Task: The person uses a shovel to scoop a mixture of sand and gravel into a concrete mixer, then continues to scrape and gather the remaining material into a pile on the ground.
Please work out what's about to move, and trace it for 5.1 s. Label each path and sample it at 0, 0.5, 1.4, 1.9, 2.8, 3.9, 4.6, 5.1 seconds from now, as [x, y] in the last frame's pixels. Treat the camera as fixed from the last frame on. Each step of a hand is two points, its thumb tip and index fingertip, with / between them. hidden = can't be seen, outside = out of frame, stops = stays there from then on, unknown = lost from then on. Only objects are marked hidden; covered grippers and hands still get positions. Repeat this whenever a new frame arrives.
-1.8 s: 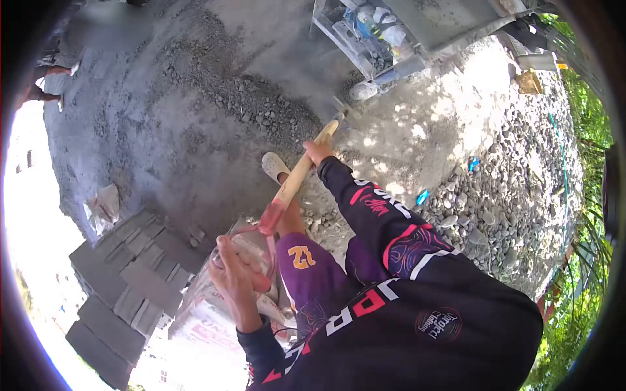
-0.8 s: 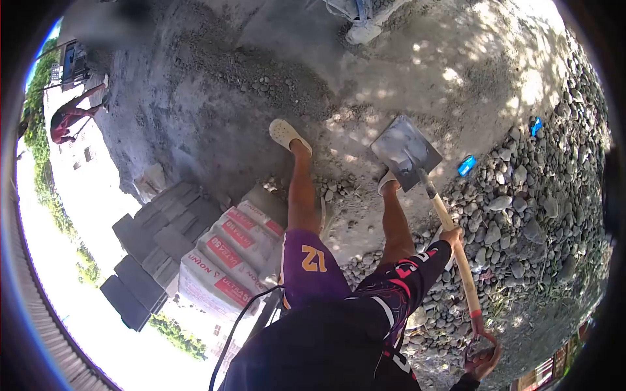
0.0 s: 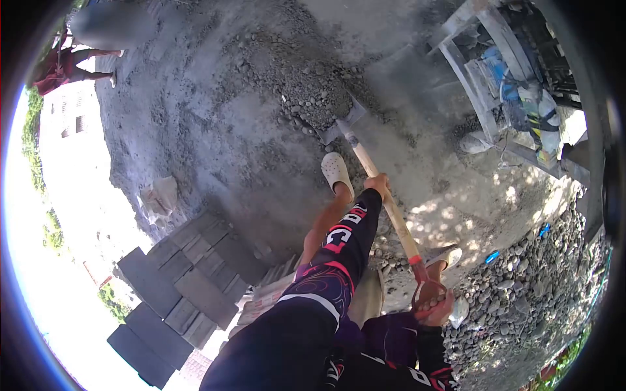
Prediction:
wooden shovel with red D-handle: [378, 182] [291, 139] [401, 255] [427, 244] [298, 39] [313, 190] [345, 280] [304, 251]
left hand: [387, 178]/[387, 184] [308, 110]/[307, 118] [394, 229]/[394, 232] [429, 238]/[428, 244] [305, 29]/[307, 34] [291, 345]/[340, 344] [366, 386]/[370, 382] [307, 356]/[314, 342]
right hand: [455, 292]/[442, 301] [378, 308]/[359, 321] [466, 323]/[460, 329] [485, 349]/[474, 348] [372, 79]/[366, 99] [320, 148]/[330, 151] [352, 275]/[357, 275] [316, 233]/[323, 235]

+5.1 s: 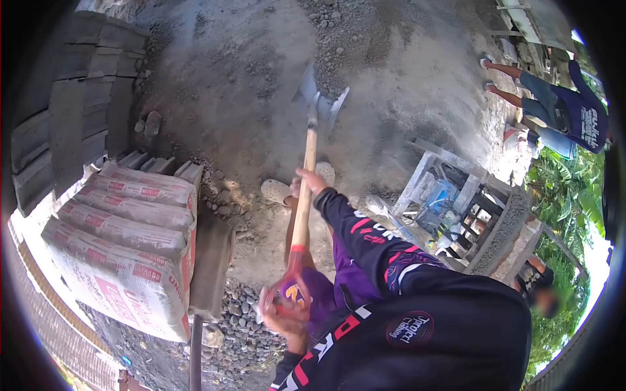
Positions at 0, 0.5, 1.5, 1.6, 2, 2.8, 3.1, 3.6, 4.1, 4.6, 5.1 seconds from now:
wooden shovel with red D-handle: [307, 181] [364, 54] [373, 10] [366, 6] [198, 118] [156, 125] [164, 124] [213, 72] outside outside hidden
left hand: [264, 301]/[266, 284] [329, 84]/[327, 87] [264, 61]/[272, 70] [236, 53]/[248, 55] [93, 247]/[103, 254] [51, 209]/[61, 217] [57, 234]/[71, 240] [103, 140]/[111, 147] outside/[193, 4] unknown
right hand: [298, 170]/[297, 176] [362, 44]/[355, 55] [379, 3]/[385, 7] outside/[388, 4] [216, 111]/[217, 115] [159, 125]/[159, 129] [165, 126]/[165, 132] [227, 72]/[227, 77] [282, 5]/[280, 12] outside outside

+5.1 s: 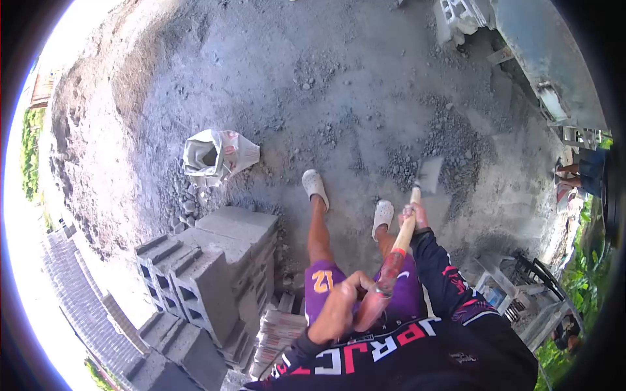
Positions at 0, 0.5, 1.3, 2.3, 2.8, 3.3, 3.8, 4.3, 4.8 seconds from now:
wooden shovel with red D-handle: [405, 235] [292, 160] [402, 128] [393, 130] [450, 160] [508, 212] [395, 188] [414, 183] [519, 213]
left hand: [345, 273]/[366, 287] [302, 141]/[302, 146] [394, 120]/[385, 119] [382, 123]/[378, 130] [441, 154]/[432, 159] [517, 215]/[510, 220] [389, 177]/[388, 183] [393, 174]/[392, 178] [515, 211]/[511, 217]
right hand: [410, 204]/[411, 211] [316, 177]/[299, 201] [462, 175]/[459, 178] [481, 172]/[477, 176] [515, 184]/[515, 193] [564, 250]/[563, 260] [481, 203]/[479, 212] [481, 184]/[478, 191] [573, 233]/[571, 240]

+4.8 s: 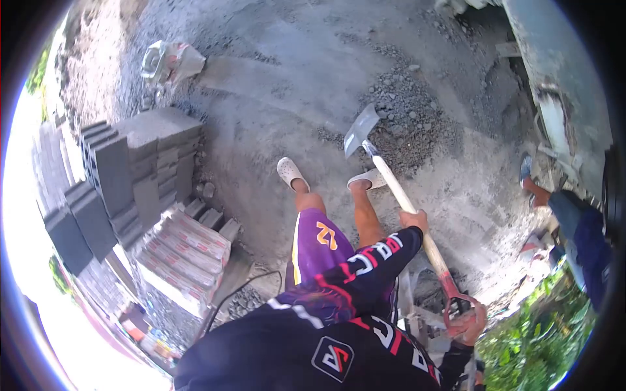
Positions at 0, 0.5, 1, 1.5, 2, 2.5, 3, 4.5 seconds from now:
wooden shovel with red D-handle: [409, 210] [403, 207] [417, 133] outside [405, 115] [478, 86] [476, 78] [502, 89]
left hand: [415, 209]/[407, 213] [391, 192]/[392, 196] [423, 127]/[417, 132] [366, 3]/[363, 5] [414, 138]/[402, 125] [479, 86]/[474, 81] [478, 71]/[476, 68] [493, 89]/[489, 86]
right hand: [481, 302]/[472, 308] [477, 263]/[473, 266] [511, 256]/[504, 258] [432, 37]/[424, 39] [396, 269]/[380, 255] [466, 154]/[456, 154] [474, 125]/[468, 124] [499, 146]/[494, 143]

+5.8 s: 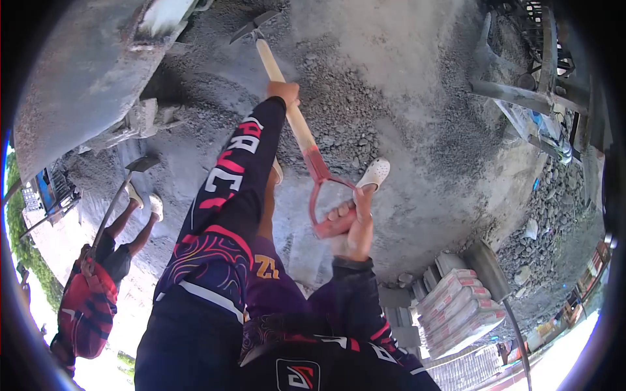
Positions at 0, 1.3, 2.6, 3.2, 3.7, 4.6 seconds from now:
wooden shovel with red D-handle: [292, 115] [222, 190] [428, 275] [516, 205] [441, 220] [503, 100]
left hand: [301, 101]/[293, 104] [248, 176]/[251, 182] [395, 355]/[395, 337] [506, 240]/[501, 240] [360, 294]/[366, 308] [477, 166]/[482, 163]
right hand: [364, 204]/[358, 217] [282, 281]/[284, 302] [437, 290]/[427, 284] [509, 185]/[509, 185] [418, 201]/[438, 205] [490, 88]/[502, 79]

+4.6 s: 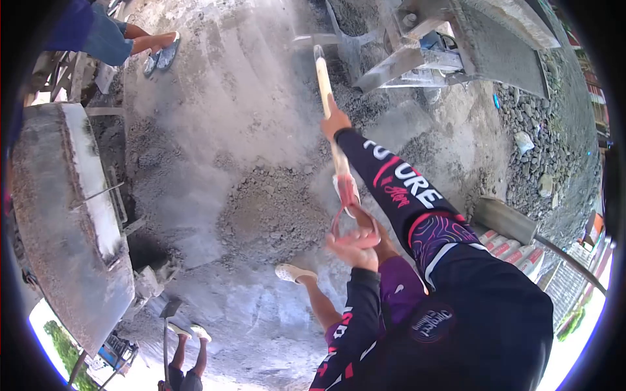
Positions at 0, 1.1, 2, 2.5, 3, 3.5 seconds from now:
wooden shovel with red D-handle: [334, 132] [310, 320] [371, 272] [381, 218] [300, 340] [382, 309]
left hand: [325, 243]/[339, 226] outside [358, 370]/[370, 372] [359, 311]/[370, 315] outside [328, 364]/[335, 363]
right hand: [325, 123]/[333, 96] [306, 312]/[319, 291] [356, 265]/[371, 234] [368, 195]/[385, 173] [300, 325]/[316, 306] [379, 291]/[397, 277]

